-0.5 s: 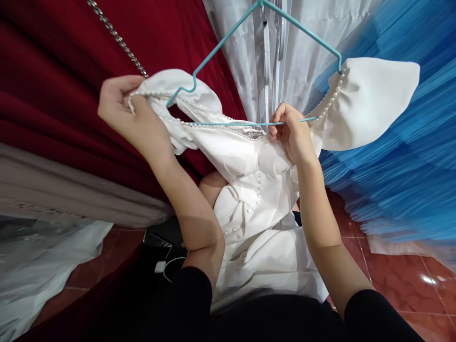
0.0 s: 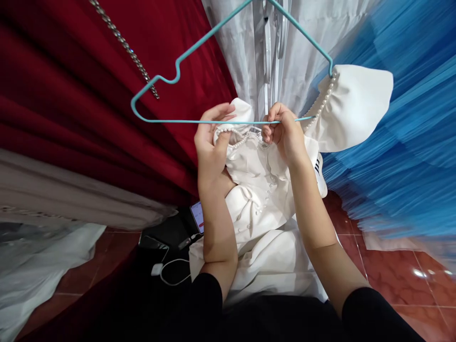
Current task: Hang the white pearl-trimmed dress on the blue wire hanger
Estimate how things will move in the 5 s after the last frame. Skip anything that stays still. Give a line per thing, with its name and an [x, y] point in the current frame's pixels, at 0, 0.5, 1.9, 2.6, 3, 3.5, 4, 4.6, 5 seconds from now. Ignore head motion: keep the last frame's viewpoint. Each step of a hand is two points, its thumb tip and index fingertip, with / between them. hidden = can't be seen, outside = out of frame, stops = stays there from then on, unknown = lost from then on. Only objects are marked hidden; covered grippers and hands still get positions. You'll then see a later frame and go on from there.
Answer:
white pearl-trimmed dress: [260, 195] [260, 194] [267, 192] [267, 205] [264, 200] [254, 196] [260, 193] [266, 195] [264, 190]
blue wire hanger: [253, 76] [243, 80] [249, 80] [280, 85] [278, 92] [280, 84] [280, 81] [258, 83] [246, 78]
left hand: [233, 127]/[230, 109] [240, 130]/[247, 126] [234, 123]/[241, 121] [243, 133]/[250, 128] [179, 135]/[176, 129] [150, 102]/[152, 87] [176, 100]/[185, 100] [222, 110]/[239, 126] [201, 104]/[225, 124]
right hand: [273, 113]/[272, 119] [274, 110]/[271, 121] [352, 124]/[355, 118] [303, 103]/[301, 104] [309, 102]/[307, 107] [305, 105]/[302, 107] [304, 105]/[304, 106] [301, 112]/[301, 115] [358, 101]/[361, 104]

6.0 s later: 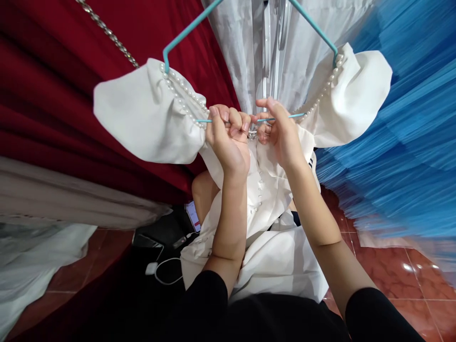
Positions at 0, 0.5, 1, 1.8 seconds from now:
white pearl-trimmed dress: [265, 195] [258, 199] [256, 198] [261, 198]
blue wire hanger: [253, 71] [259, 72] [266, 70] [260, 75]
left hand: [212, 97]/[239, 128] [242, 130]/[253, 127] [181, 107]/[188, 71] [231, 120]/[228, 107]
right hand: [264, 101]/[258, 106] [269, 109]/[263, 109] [270, 109]/[266, 121] [269, 112]/[265, 122]

